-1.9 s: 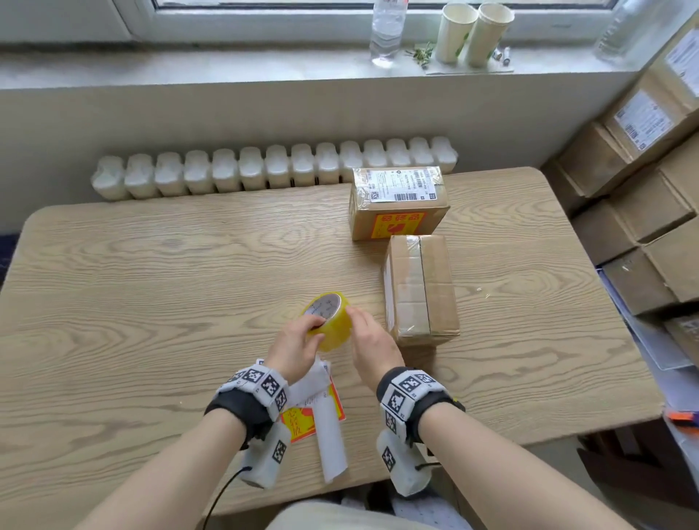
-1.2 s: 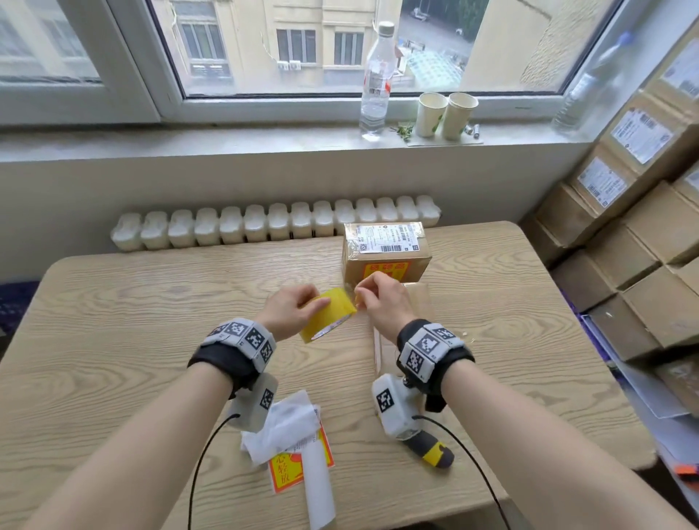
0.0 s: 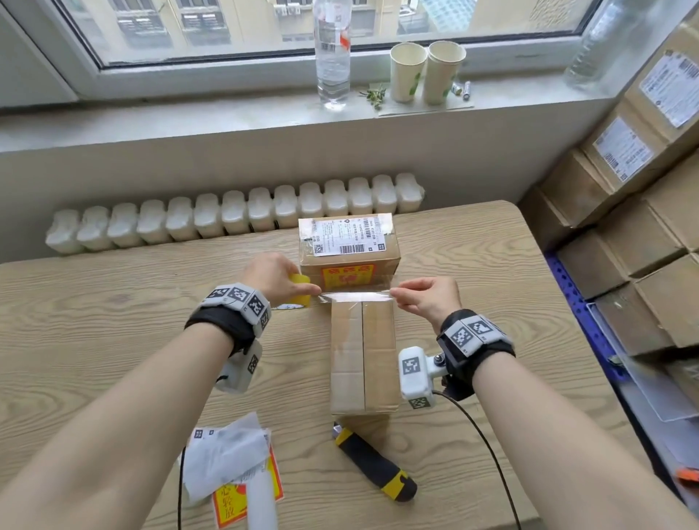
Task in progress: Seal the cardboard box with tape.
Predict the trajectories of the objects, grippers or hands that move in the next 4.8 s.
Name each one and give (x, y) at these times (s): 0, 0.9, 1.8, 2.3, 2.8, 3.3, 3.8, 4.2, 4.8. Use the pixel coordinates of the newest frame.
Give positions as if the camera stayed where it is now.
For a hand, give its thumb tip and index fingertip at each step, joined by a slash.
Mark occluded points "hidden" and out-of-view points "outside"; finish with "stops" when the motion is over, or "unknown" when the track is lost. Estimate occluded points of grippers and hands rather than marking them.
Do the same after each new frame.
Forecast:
yellow tape roll: (295, 292) (302, 301) (299, 312) (302, 312) (298, 313) (296, 312) (292, 308) stops
black and yellow utility knife: (375, 463) (375, 463) (375, 463) (375, 463) (346, 450) (319, 452) (324, 403) (328, 338) (323, 337)
left hand: (321, 288)/(297, 291) (329, 296)/(299, 297) (305, 306)/(306, 295) (302, 313)/(304, 290) (303, 310)/(307, 288) (301, 310)/(305, 289) (290, 304)/(308, 286) (309, 281)/(310, 282) (309, 285)/(309, 287)
right hand: (389, 294)/(397, 291) (378, 289)/(406, 279) (348, 341)/(347, 305) (340, 416)/(346, 415) (357, 453)/(355, 429) (325, 472)/(329, 441) (320, 383)/(307, 375) (328, 323)/(323, 310) (320, 319)/(319, 311)

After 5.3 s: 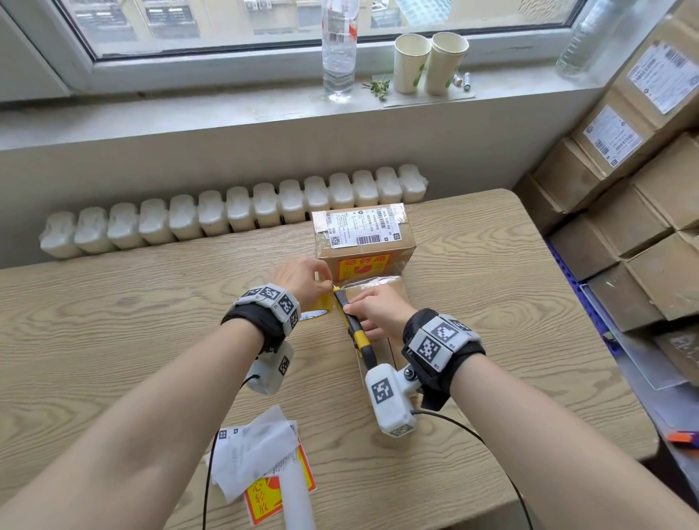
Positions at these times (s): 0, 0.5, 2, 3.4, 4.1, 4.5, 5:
yellow tape roll: (316, 303) (316, 304) (310, 298) (307, 323) (286, 339) stops
black and yellow utility knife: (356, 330) (361, 338) (355, 347) (370, 332) (443, 333) (439, 336) (475, 341)
left hand: (332, 278)/(331, 280) (330, 275)/(329, 280) (314, 290)/(321, 281) (312, 318)/(318, 305) (320, 351)/(317, 338) (317, 344)/(317, 333) (362, 324)/(355, 313)
right hand: (345, 310)/(343, 309) (351, 320)/(352, 321) (344, 319)/(357, 318) (365, 310)/(371, 294) (427, 338)/(433, 324) (423, 343)/(431, 327) (436, 279)/(434, 265)

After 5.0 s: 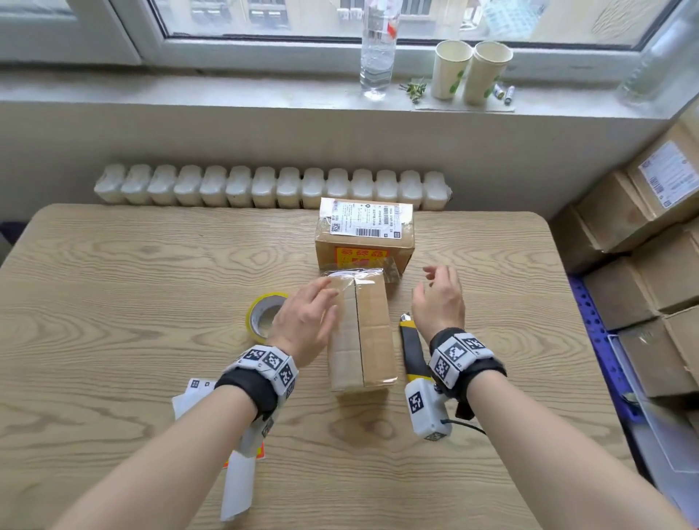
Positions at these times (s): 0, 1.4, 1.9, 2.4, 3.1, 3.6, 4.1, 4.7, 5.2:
plain taped cardboard box: (360, 330) (358, 326) (358, 327) (358, 330) (359, 332) (358, 336) (360, 334) (362, 332) (374, 321)
left hand: (336, 308)/(335, 298) (349, 304)/(328, 267) (346, 303)/(322, 273) (350, 300)/(332, 270) (355, 296)/(347, 274) (343, 274)/(344, 278) (342, 335)/(343, 321) (338, 364)/(318, 391) (331, 340)/(325, 332)
right hand: (423, 282)/(425, 268) (368, 294)/(376, 256) (362, 297)/(387, 265) (367, 295)/(369, 269) (361, 279)/(354, 270) (353, 278)/(355, 276) (385, 329)/(390, 282) (386, 304)/(387, 276) (418, 317)/(414, 288)

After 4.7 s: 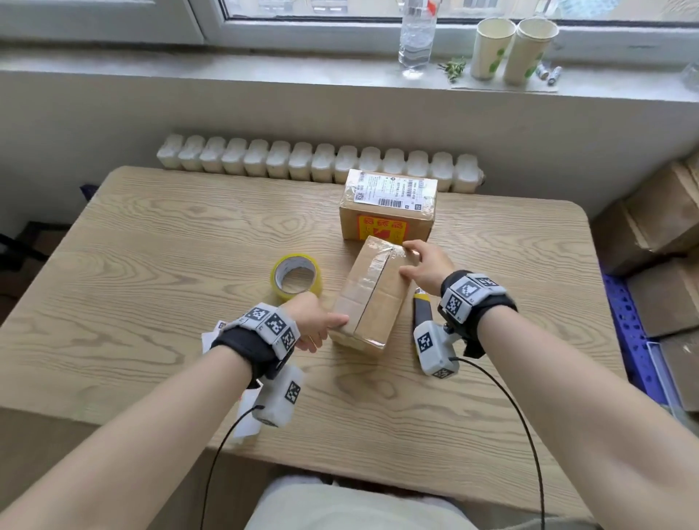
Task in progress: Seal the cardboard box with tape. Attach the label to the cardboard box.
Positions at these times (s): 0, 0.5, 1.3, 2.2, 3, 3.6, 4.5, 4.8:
plain taped cardboard box: (374, 295) (387, 286) (385, 276) stops
red and yellow fragile sticker: (264, 380) (264, 380) (264, 380) (264, 380) (264, 380) (276, 365) (287, 372) (292, 372)
curled white backing strip: (248, 416) (248, 416) (248, 416) (248, 416) (221, 379) (184, 363) stops
translucent white backing sheet: (212, 339) (212, 339) (212, 339) (231, 346) (216, 319) stops
white printed shipping label: (223, 326) (223, 326) (223, 326) (214, 335) (215, 340) (215, 340) (215, 340) hidden
left hand: (347, 318)/(325, 338) (343, 296)/(338, 288) (332, 276)/(333, 261) (228, 379)/(233, 366) (222, 389)/(226, 358) (247, 409)/(257, 391) (252, 361)/(264, 334) (271, 345)/(271, 345)
right hand: (399, 269)/(403, 244) (428, 284)/(428, 257) (425, 289)/(432, 272) (282, 383)/(285, 372) (282, 394)/(277, 366) (282, 361)/(295, 336) (303, 348)/(296, 348) (300, 336)/(291, 339)

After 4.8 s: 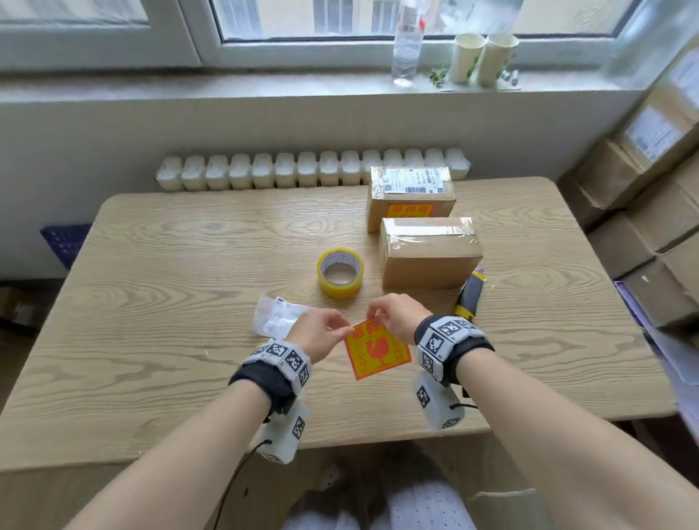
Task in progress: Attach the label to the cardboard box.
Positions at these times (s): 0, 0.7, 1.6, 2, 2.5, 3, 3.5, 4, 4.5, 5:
red and yellow fragile sticker: (377, 348) (361, 329) (369, 327) (398, 325) (443, 329) (431, 332) (431, 322) (454, 304) (453, 284) (447, 271)
white square sticker backing: hidden hidden (358, 325) (354, 326) (348, 352) (386, 333) stops
left hand: (353, 327)/(349, 328) (354, 306)/(355, 310) (348, 312)/(348, 317) (320, 329)/(323, 333) (315, 342)/(320, 347) (371, 319)/(362, 315) (417, 301)/(419, 296) (420, 285)/(416, 283) (414, 276)/(411, 278) (408, 268)/(405, 272)
right hand: (377, 314)/(366, 320) (355, 312)/(353, 309) (380, 307)/(380, 310) (422, 312)/(420, 315) (456, 311)/(453, 313) (434, 305)/(436, 307) (424, 301)/(425, 293) (457, 288)/(464, 287) (453, 274)/(455, 276) (453, 262)/(454, 266)

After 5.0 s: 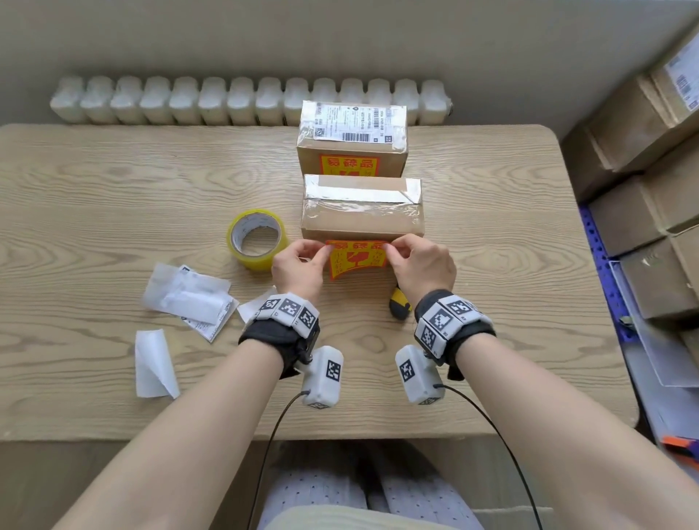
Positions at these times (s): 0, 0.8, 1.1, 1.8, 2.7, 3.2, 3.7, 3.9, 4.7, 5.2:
red and yellow fragile sticker: (358, 257) (357, 250) (357, 246) (350, 248) (359, 247) (350, 244) (362, 241) (345, 243) (365, 239) (366, 240)
left hand: (331, 242)/(326, 247) (330, 230)/(326, 238) (324, 227)/(317, 238) (314, 221)/(320, 203) (318, 229)/(319, 207) (317, 230)/(319, 207) (317, 227)/(321, 203) (328, 233)/(323, 204) (331, 227)/(325, 209) (319, 228)/(309, 195)
right hand: (387, 239)/(391, 242) (386, 235)/(392, 240) (392, 230)/(400, 244) (378, 254)/(359, 243) (390, 276)/(369, 260) (376, 251)/(362, 245) (335, 247)/(319, 241) (357, 248)/(341, 242) (357, 273)/(334, 260) (402, 266)/(399, 259)

